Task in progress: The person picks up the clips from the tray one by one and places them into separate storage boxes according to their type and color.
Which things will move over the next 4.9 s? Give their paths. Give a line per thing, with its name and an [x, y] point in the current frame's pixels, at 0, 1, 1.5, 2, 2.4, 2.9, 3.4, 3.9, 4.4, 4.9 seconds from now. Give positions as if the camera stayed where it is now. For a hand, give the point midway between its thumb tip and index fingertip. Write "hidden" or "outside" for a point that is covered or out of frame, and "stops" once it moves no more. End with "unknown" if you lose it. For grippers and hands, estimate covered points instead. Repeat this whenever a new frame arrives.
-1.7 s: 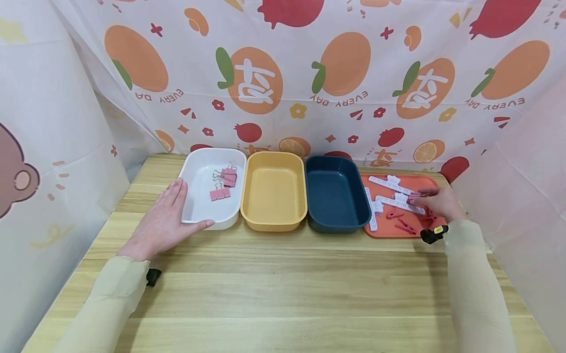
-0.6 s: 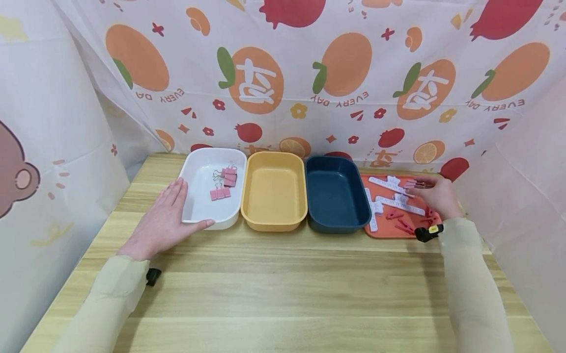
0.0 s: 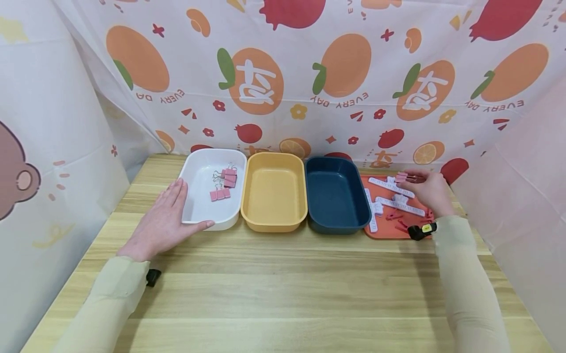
pink binder clip: [402, 177] [365, 166] [344, 165] [308, 177] [279, 186] [249, 188] [222, 186] [218, 209] stops
right hand: [387, 176] [351, 165] [329, 163] [293, 175] [262, 185] [231, 188] [205, 186] [203, 179] [208, 176] [223, 170]

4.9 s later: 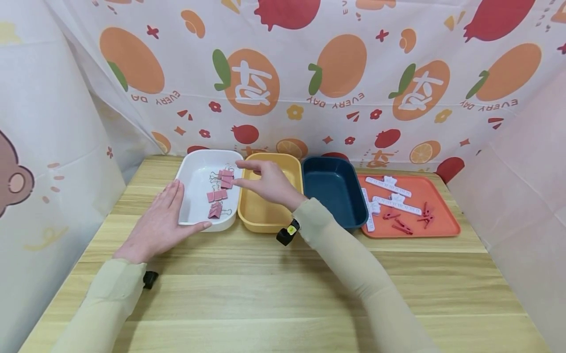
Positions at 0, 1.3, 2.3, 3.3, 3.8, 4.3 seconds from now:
right hand: [219, 172] [270, 160] [313, 158] [361, 161] [367, 175] [363, 192]

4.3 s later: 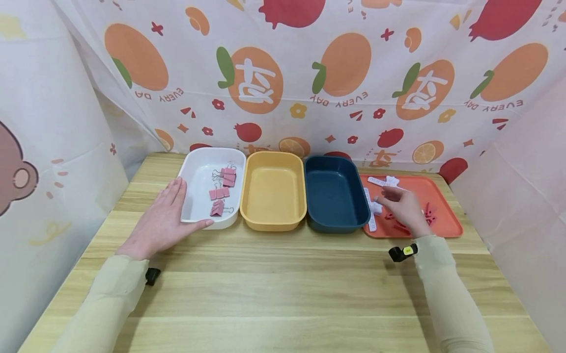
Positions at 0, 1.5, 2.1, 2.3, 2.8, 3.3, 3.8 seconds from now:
lavender bag clip: [371, 209] [373, 211] [380, 204] [381, 199] [384, 190] [377, 182] [363, 178]
right hand: [365, 192] [364, 205] [373, 197] [375, 193] [378, 183] [372, 174] [357, 170]

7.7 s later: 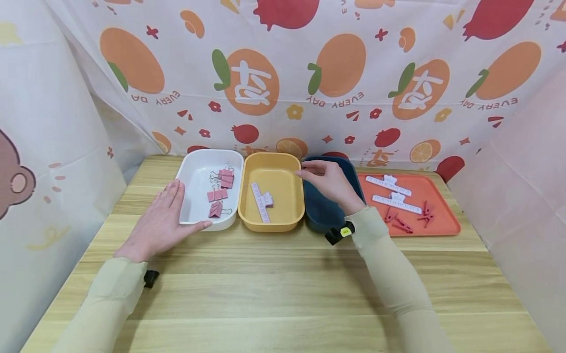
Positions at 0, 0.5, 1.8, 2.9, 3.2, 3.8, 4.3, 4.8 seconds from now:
right hand: [284, 168] [301, 165] [349, 162] [381, 175] [382, 181] [381, 192] [381, 197] [380, 199]

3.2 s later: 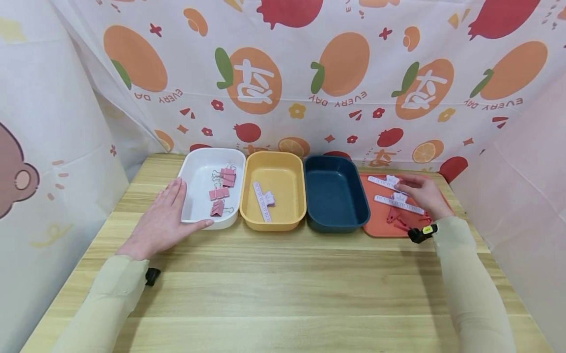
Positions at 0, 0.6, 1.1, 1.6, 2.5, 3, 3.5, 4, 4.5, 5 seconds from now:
right hand: [385, 181] [384, 192] [383, 197] [382, 199] [383, 202] [382, 203] [383, 198] [381, 194] [379, 194] [379, 190]

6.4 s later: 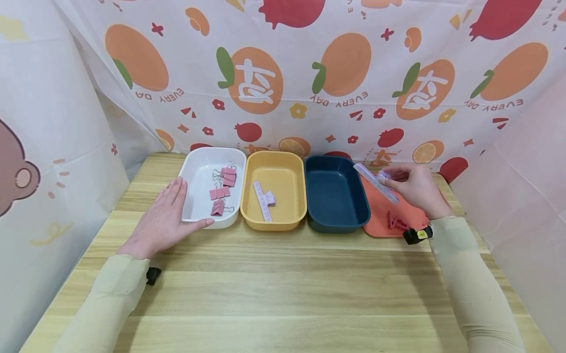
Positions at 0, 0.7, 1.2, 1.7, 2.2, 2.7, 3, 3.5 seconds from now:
lavender bag clip: [377, 182] [361, 181] [360, 181] [357, 181] [347, 181] [335, 179] [325, 176] [306, 175]
right hand: [369, 176] [355, 174] [353, 175] [350, 174] [341, 174] [329, 171] [320, 169] [301, 166]

